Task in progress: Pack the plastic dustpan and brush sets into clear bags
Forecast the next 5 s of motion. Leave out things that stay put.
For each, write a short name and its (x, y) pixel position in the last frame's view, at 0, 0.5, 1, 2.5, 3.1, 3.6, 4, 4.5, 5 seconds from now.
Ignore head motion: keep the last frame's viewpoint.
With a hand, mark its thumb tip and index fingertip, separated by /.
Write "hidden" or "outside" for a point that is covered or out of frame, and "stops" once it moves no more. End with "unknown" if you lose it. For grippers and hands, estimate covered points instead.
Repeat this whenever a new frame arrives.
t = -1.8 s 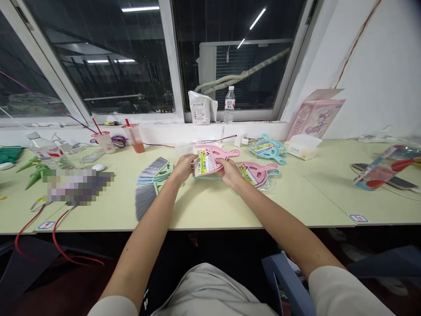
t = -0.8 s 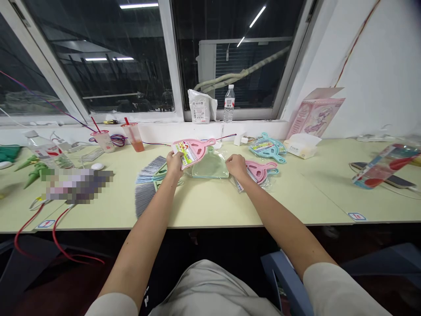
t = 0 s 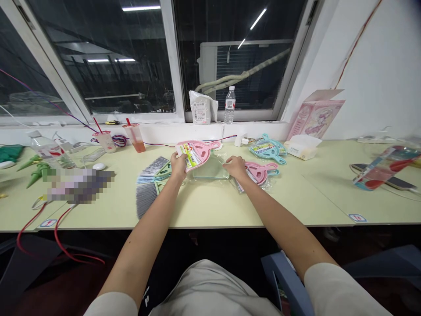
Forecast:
pink dustpan and brush set: (197, 154) (194, 153) (193, 154) (202, 157) (204, 159) (206, 161) stops
clear plastic bag: (215, 164) (225, 152) (226, 151) (219, 157) (218, 157) (215, 160) (214, 161) (212, 162) (210, 162)
left hand: (188, 155)/(182, 152) (185, 152)/(181, 147) (184, 153)/(180, 147) (192, 157)/(190, 154) (193, 156)/(192, 152) (197, 159)/(191, 155) (199, 158)/(194, 153) (199, 157)/(189, 152) (199, 159)/(198, 157)
right hand: (224, 165)/(226, 163) (244, 144)/(248, 145) (243, 146)/(245, 142) (228, 154)/(229, 148) (230, 156)/(227, 144) (225, 160)/(222, 146) (224, 157)/(222, 147) (225, 156)/(223, 154) (226, 152)/(230, 157)

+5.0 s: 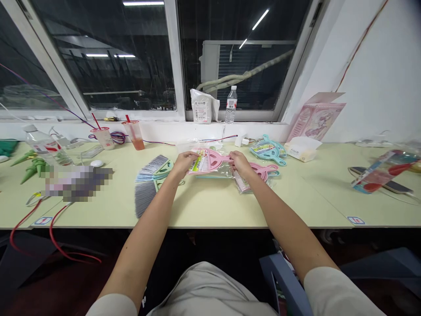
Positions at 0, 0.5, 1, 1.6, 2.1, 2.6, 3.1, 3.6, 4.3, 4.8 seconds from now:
pink dustpan and brush set: (209, 162) (211, 156) (210, 156) (216, 147) (207, 154) (212, 166) (214, 171) stops
clear plastic bag: (211, 162) (211, 158) (210, 158) (212, 148) (206, 154) (210, 165) (212, 170) stops
left hand: (199, 159)/(198, 156) (200, 159)/(201, 150) (198, 154)/(198, 146) (183, 143)/(185, 146) (189, 149)/(186, 148) (197, 157)/(195, 153) (199, 160)/(198, 158) stops

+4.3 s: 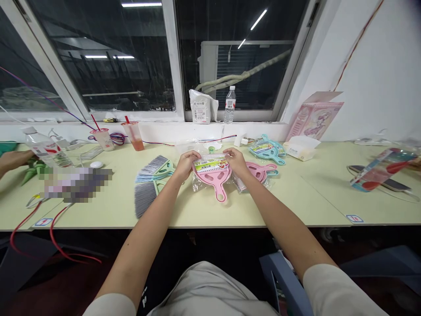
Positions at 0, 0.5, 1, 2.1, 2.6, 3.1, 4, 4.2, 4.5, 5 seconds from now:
pink dustpan and brush set: (213, 173) (213, 173) (211, 173) (211, 172) (214, 169) (214, 164) (222, 153) (225, 155) (248, 165) (252, 169)
clear plastic bag: (212, 172) (212, 172) (211, 170) (211, 170) (214, 169) (214, 165) (222, 154) (225, 156) (248, 166) (252, 171)
left hand: (199, 159)/(199, 158) (198, 159)/(199, 157) (208, 157)/(196, 159) (206, 158)/(194, 153) (198, 156)/(195, 151) (196, 152)/(194, 148) (205, 152)/(200, 152) (211, 158)/(207, 157) (217, 165)/(218, 164) (204, 162)/(207, 164)
right hand: (225, 156)/(224, 153) (223, 157)/(224, 152) (221, 156)/(224, 152) (222, 157)/(224, 151) (232, 151)/(228, 150) (232, 149)/(232, 146) (232, 163)/(239, 157) (235, 165)/(241, 161) (266, 168)/(258, 164) (266, 167)/(260, 161)

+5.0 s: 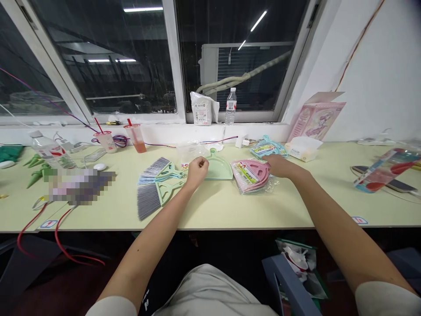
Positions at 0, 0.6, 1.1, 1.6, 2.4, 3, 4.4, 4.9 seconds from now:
green dustpan: (216, 167) (210, 168) (209, 170) (215, 155) (215, 165) (209, 179) (214, 180) (214, 180)
green brush with grey bristles: (159, 192) (159, 192) (159, 192) (159, 192) (195, 175) (209, 175) (215, 176) (214, 175)
left hand: (206, 163)/(209, 166) (195, 168)/(200, 163) (190, 170)/(195, 164) (192, 152)/(196, 154) (199, 154)/(193, 154) (207, 158)/(203, 153) (187, 160)/(187, 162) (184, 166)/(182, 169)
right hand: (269, 169)/(262, 162) (222, 165)/(218, 160) (226, 167)/(218, 159) (226, 155)/(227, 154) (222, 168)/(220, 165) (219, 162)/(213, 165) (220, 164)/(222, 169) (221, 166)/(221, 168)

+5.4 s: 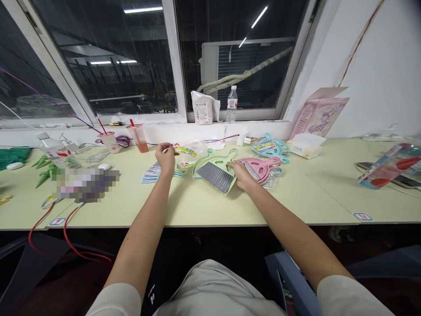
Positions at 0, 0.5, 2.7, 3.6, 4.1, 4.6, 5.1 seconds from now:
green dustpan: (218, 172) (217, 171) (240, 153) (212, 159) (197, 153) stops
green brush with grey bristles: (218, 170) (218, 169) (240, 152) (212, 157) (197, 152) stops
yellow and white label card: (185, 154) (214, 171) (235, 153) (207, 158) (192, 153) stops
clear plastic bag: hidden hidden (208, 161) (210, 168) (212, 164) (225, 157) (237, 156)
left hand: (174, 148)/(173, 147) (206, 159)/(204, 158) (197, 163)/(199, 163) (197, 157)/(197, 155) (184, 152)/(181, 153) (183, 153)/(180, 153) (182, 153)/(176, 155)
right hand: (225, 163)/(228, 163) (224, 166)/(226, 163) (246, 153)/(249, 152) (229, 162)/(227, 157) (222, 166)/(224, 165) (238, 155)/(244, 151) (252, 151)/(258, 147)

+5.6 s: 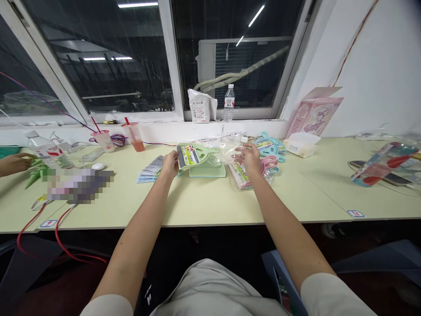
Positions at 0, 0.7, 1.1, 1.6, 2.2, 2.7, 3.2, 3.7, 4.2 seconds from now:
green dustpan: (195, 155) (204, 157) (208, 159) (209, 159) (209, 160) (210, 160) (211, 160) (207, 155) (208, 158)
green brush with grey bristles: (195, 154) (203, 156) (207, 158) (208, 158) (209, 159) (210, 159) (211, 159) (207, 154) (208, 157)
yellow and white label card: (190, 155) (199, 157) (203, 159) (203, 159) (203, 160) (205, 159) (207, 159) (202, 155) (202, 158)
clear plastic bag: (225, 151) (218, 156) (218, 158) (217, 158) (217, 161) (216, 161) (216, 163) (211, 158) (209, 160)
left hand: (179, 153)/(172, 155) (187, 155)/(186, 154) (192, 155)/(193, 154) (192, 155)/(194, 154) (193, 156)/(195, 155) (195, 155)/(199, 155) (198, 157)/(197, 159) (189, 154)/(189, 153) (193, 154)/(191, 154)
right hand: (241, 151)/(244, 146) (230, 159)/(234, 150) (229, 160)/(233, 152) (227, 160)/(228, 154) (229, 156)/(231, 156) (231, 152)/(231, 153) unknown

